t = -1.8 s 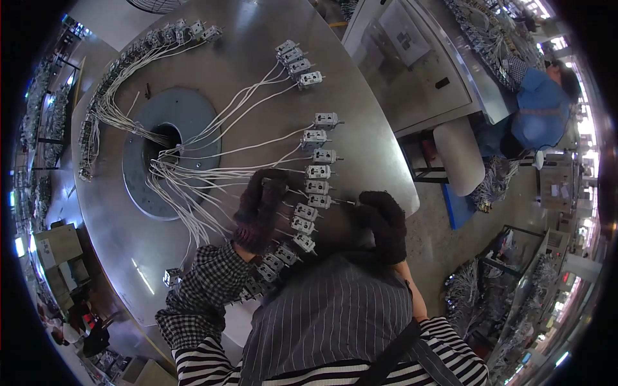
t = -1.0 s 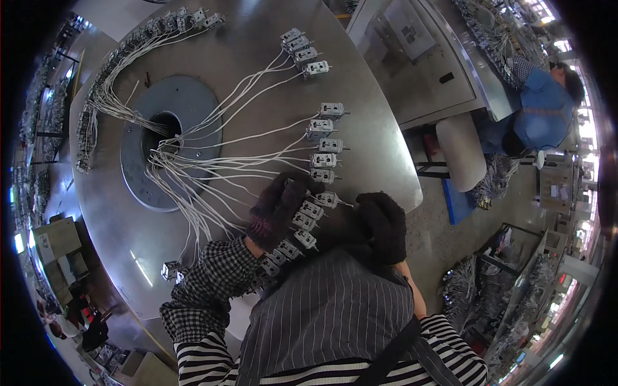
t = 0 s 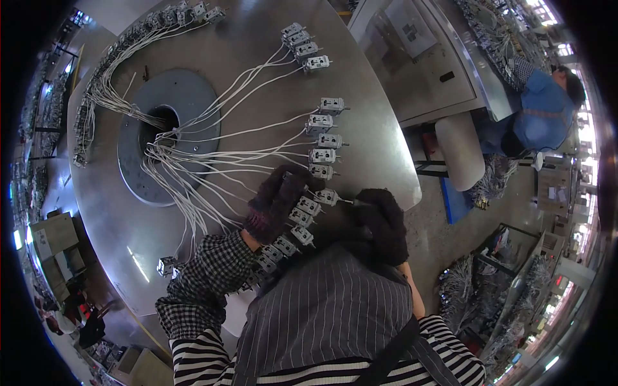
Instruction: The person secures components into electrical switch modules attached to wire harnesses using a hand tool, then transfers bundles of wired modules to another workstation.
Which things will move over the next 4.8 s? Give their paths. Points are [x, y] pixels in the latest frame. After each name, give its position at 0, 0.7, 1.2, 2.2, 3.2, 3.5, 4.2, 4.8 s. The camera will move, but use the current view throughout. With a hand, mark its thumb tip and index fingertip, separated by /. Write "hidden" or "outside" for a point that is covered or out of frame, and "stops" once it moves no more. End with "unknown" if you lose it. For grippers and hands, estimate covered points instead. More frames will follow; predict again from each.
wired metal switch module: [327, 197] [327, 196] [328, 196] [329, 197] [328, 198] [327, 197] [344, 108] [344, 108]
left hand: [294, 177]/[308, 179] [295, 178]/[308, 178] [296, 183]/[303, 181] [300, 184]/[310, 179] [293, 177]/[304, 176] [293, 177]/[304, 177] [153, 279]/[162, 279] [122, 162]/[119, 145]
right hand: [364, 216]/[362, 209] [360, 224]/[362, 212] [364, 214]/[364, 204] [358, 220]/[360, 205] [361, 219]/[359, 209] [360, 219]/[361, 207] [333, 174]/[340, 154] [341, 57]/[335, 42]

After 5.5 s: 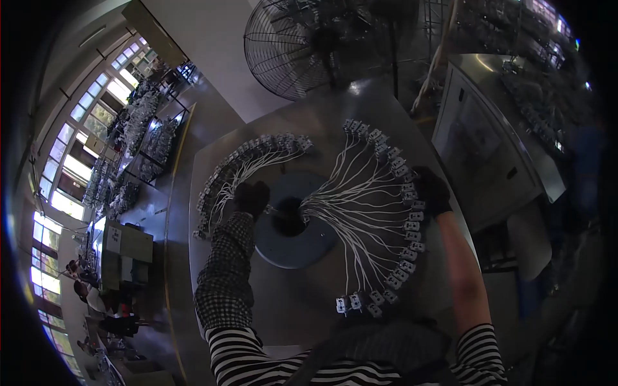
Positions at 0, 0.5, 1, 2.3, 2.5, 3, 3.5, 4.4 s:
bundle of white-wired modules: [241, 166] [229, 265] [236, 285] stops
left hand: [264, 190]/[258, 192] [268, 227]/[265, 228] [326, 205]/[327, 187] [397, 189]/[403, 188] stops
right hand: [416, 180]/[415, 169] [413, 182]/[411, 176] [417, 184]/[414, 177] [441, 205]/[440, 198] [438, 200]/[436, 195] stops

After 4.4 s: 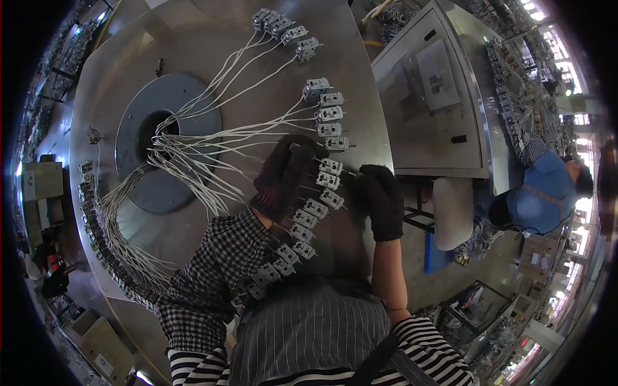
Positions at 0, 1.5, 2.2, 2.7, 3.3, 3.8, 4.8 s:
small metal hand tool: [356, 175] [359, 184] [356, 186] [356, 184] [357, 186] [358, 186] [364, 204]
wired metal switch module: [331, 200] [331, 200] [331, 200] [331, 200] [331, 200] [331, 200] [340, 190]
left hand: [301, 145]/[317, 149] [299, 164]/[314, 161] [300, 164]/[312, 158] [306, 167]/[315, 161] [298, 162]/[310, 157] [299, 161]/[311, 159] [306, 174]/[319, 174]
right hand: [365, 180]/[363, 171] [366, 192]/[369, 180] [365, 189]/[364, 180] [367, 188]/[361, 182] [365, 192]/[364, 182] [365, 192]/[364, 183] [374, 215]/[373, 203]

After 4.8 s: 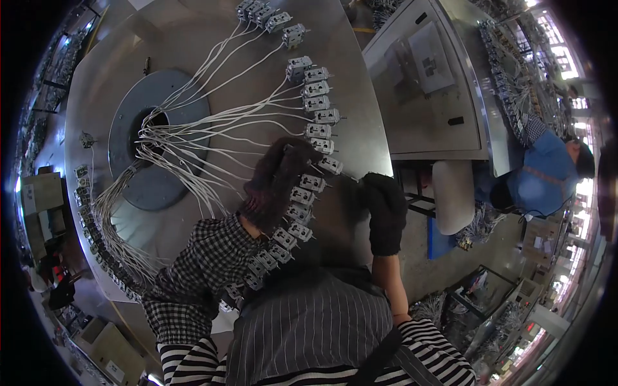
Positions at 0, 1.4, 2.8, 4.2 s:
small metal hand tool: [358, 181] [355, 203] stops
wired metal switch module: [331, 165] [333, 188] stops
left hand: [295, 150]/[309, 150] [312, 164]/[324, 164] [308, 167]/[323, 167] [310, 168]/[322, 168]
right hand: [369, 192]/[368, 180] [361, 212]/[359, 201] stops

